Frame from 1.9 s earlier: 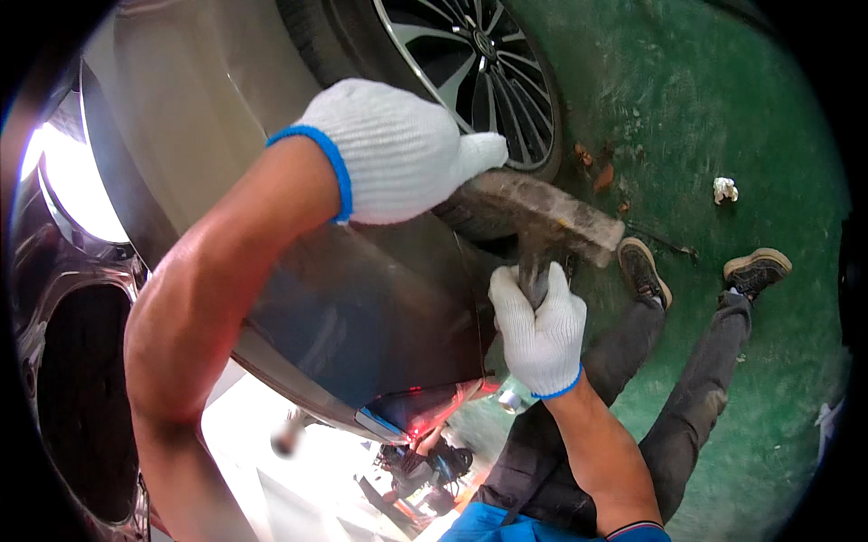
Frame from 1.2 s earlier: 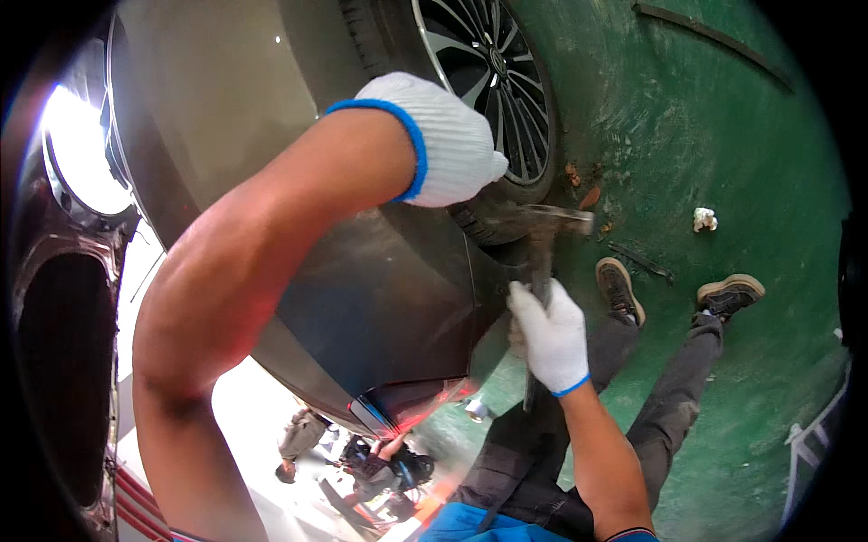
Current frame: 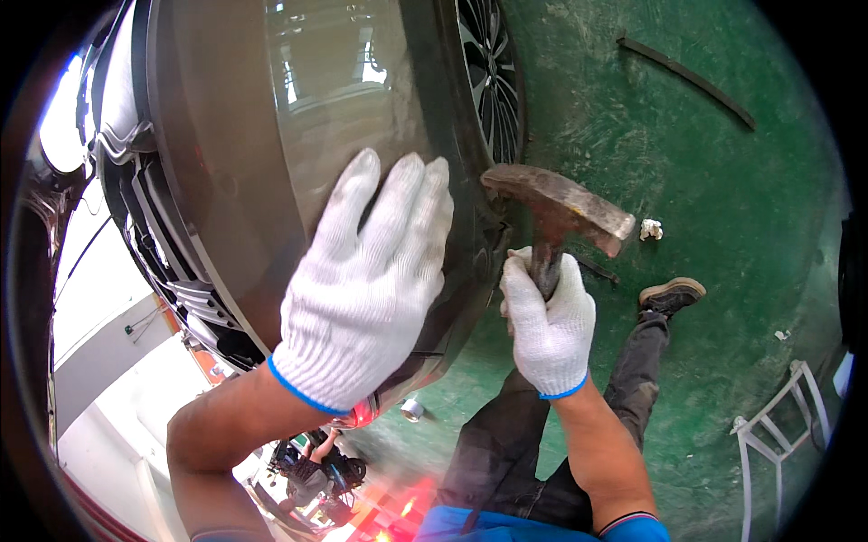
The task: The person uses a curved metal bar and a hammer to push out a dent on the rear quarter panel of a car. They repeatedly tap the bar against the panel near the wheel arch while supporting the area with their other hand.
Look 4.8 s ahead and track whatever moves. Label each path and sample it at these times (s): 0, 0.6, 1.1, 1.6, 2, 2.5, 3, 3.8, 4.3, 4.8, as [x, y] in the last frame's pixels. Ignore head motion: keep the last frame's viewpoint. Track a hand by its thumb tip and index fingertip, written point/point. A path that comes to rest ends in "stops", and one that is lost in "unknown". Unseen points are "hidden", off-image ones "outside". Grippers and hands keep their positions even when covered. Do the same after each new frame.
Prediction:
rusty cross-peen hammer: [549, 237] [533, 237] [530, 240] [513, 231] [485, 215] [479, 220] [597, 243] [639, 72] [506, 92] [584, 68]
left hand: [414, 284]/[433, 204] [411, 326]/[427, 253] [415, 325]/[427, 258] [414, 326]/[427, 259] [414, 324]/[427, 260] [414, 323]/[427, 262] [411, 311]/[422, 246] [453, 221]/[422, 144] [427, 204]/[345, 188] [438, 208]/[359, 193]
right hand: [506, 272]/[515, 263] [477, 263]/[490, 250] [470, 266]/[489, 259] [462, 260]/[488, 249] [459, 253]/[485, 243] [455, 254]/[478, 249] [560, 259]/[561, 266] [610, 103]/[593, 91] [515, 143]/[499, 115] [510, 139]/[499, 116]

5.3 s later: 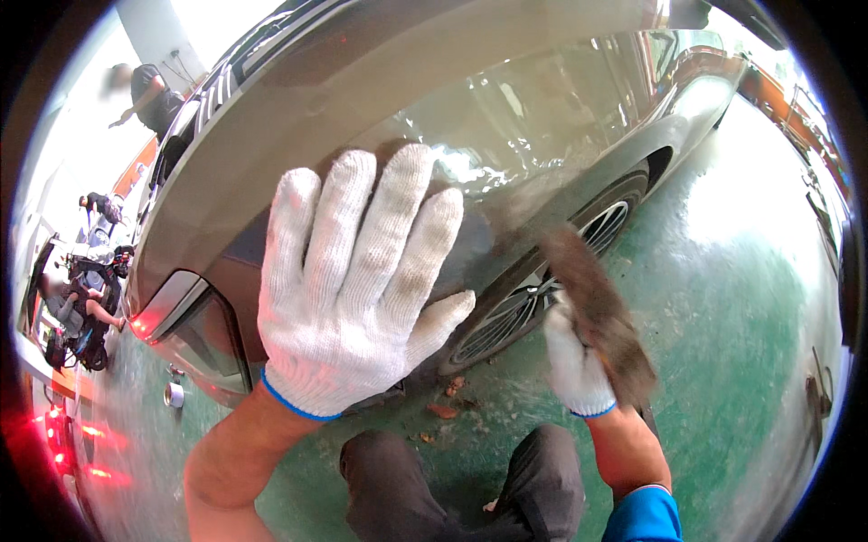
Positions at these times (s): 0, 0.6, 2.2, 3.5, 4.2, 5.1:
rusty cross-peen hammer: [597, 317] [579, 286] [599, 264] [637, 273] [590, 222] [604, 259]
left hand: [441, 294]/[443, 193] [444, 287]/[445, 186] [427, 323]/[468, 272] [504, 264]/[520, 165] [444, 311]/[472, 244] [449, 311]/[475, 246]
right hand: [528, 321]/[544, 295] [536, 321]/[543, 293] [545, 281]/[569, 255] [614, 278]/[586, 274] [564, 252]/[561, 252] [570, 271]/[564, 264]

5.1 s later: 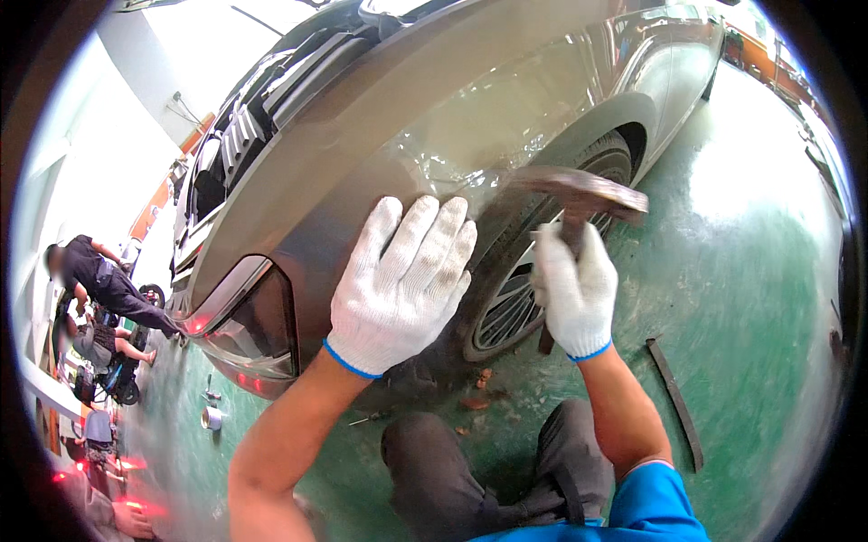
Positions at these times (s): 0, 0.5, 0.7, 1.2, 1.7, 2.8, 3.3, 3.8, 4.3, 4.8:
rusty cross-peen hammer: [574, 221] [593, 215] [591, 205] [584, 203] [595, 204] [562, 185] [580, 200] [596, 208] [563, 185] [559, 216]
left hand: [458, 281]/[467, 222] [502, 243]/[511, 156] [467, 278]/[483, 204] [462, 279]/[479, 209] [463, 275]/[476, 207] [462, 277]/[475, 211] [469, 269]/[480, 190] [480, 265]/[507, 171] [443, 292]/[456, 211] [461, 256]/[447, 173]
right hand: [546, 234]/[544, 231] [566, 231]/[568, 230] [552, 220]/[567, 208] [536, 215]/[559, 210] [547, 218]/[565, 204] [537, 207]/[558, 194] [553, 221]/[567, 207] [580, 213]/[568, 217] [543, 207]/[546, 204] [535, 222]/[526, 221]

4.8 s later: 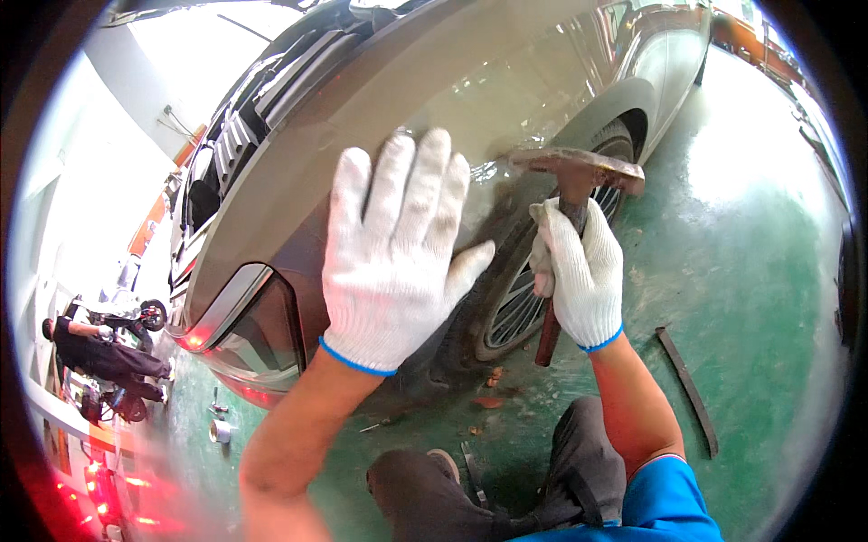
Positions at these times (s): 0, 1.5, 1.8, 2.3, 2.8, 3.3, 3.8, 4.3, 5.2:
rusty cross-peen hammer: [572, 205] [605, 280] [612, 307] [565, 245] [604, 301] [577, 265] [600, 272] [550, 250] [514, 188]
left hand: [471, 251]/[454, 163] [452, 289]/[444, 204] [466, 253]/[471, 154] [412, 321]/[426, 244] [457, 233]/[479, 118] [391, 283]/[415, 185] [371, 265]/[409, 185] [346, 317]/[367, 258] [333, 306]/[358, 251]
right hand: [548, 212]/[538, 212] [579, 279]/[568, 285] [614, 280]/[595, 290] [519, 271]/[530, 264] [565, 314]/[562, 320] [548, 274]/[546, 278] [572, 285]/[564, 283] [504, 256]/[521, 258] [483, 225]/[515, 228]

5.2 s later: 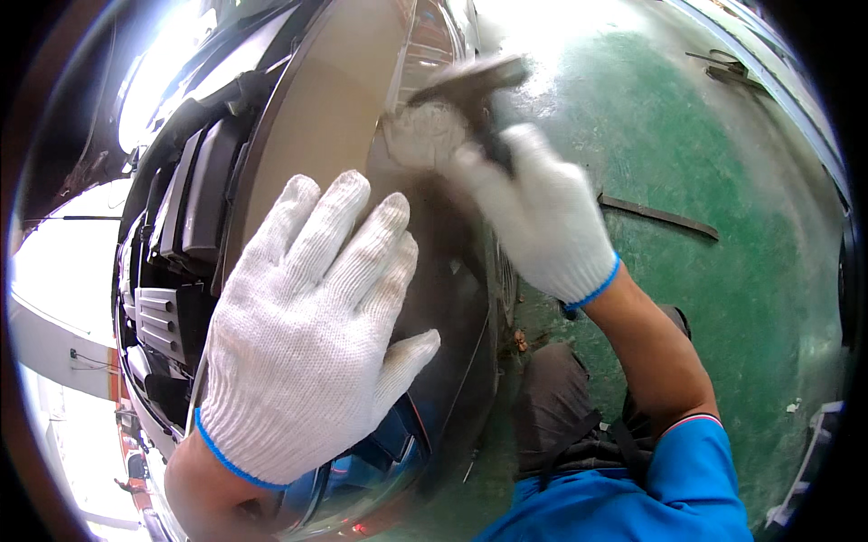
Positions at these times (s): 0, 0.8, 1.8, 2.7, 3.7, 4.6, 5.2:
rusty cross-peen hammer: [477, 119] [489, 124] [483, 131] [492, 122] [501, 118] [502, 154] [462, 155]
left hand: [400, 340]/[391, 259] [404, 338]/[395, 260] [395, 344]/[395, 269] [399, 343]/[396, 273] [400, 342]/[397, 269] [441, 296]/[431, 196] [441, 301]/[429, 212]
right hand: [478, 158]/[494, 151] [479, 168]/[512, 165] [472, 179]/[505, 177] [463, 172]/[495, 171] [486, 157]/[505, 163] [498, 188]/[509, 182] [465, 185]/[489, 171]

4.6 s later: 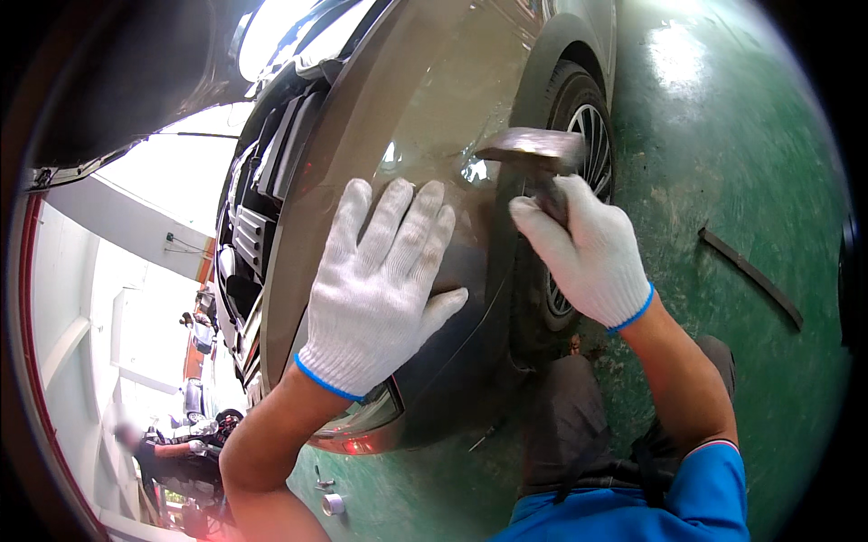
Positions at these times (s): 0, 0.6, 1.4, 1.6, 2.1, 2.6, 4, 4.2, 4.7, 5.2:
rusty cross-peen hammer: [538, 176] [492, 173] [641, 241] [645, 245] [609, 222] [540, 179] [633, 298] [637, 300] [647, 225] [550, 216]
left hand: [449, 291]/[448, 208] [449, 295]/[445, 221] [491, 192]/[460, 89] [516, 159]/[477, 66] [473, 275]/[454, 175] [485, 311]/[470, 228] [492, 200]/[469, 109] [474, 288]/[494, 218] [459, 160]/[462, 91] [445, 155]/[425, 76]
right hand: [520, 212]/[544, 205] [485, 203]/[520, 192] [618, 246]/[619, 260] [628, 248]/[627, 261] [588, 235]/[587, 241] [508, 216]/[535, 197] [620, 290]/[619, 299] [624, 294]/[624, 306] [616, 245]/[603, 246] [526, 261]/[539, 257]

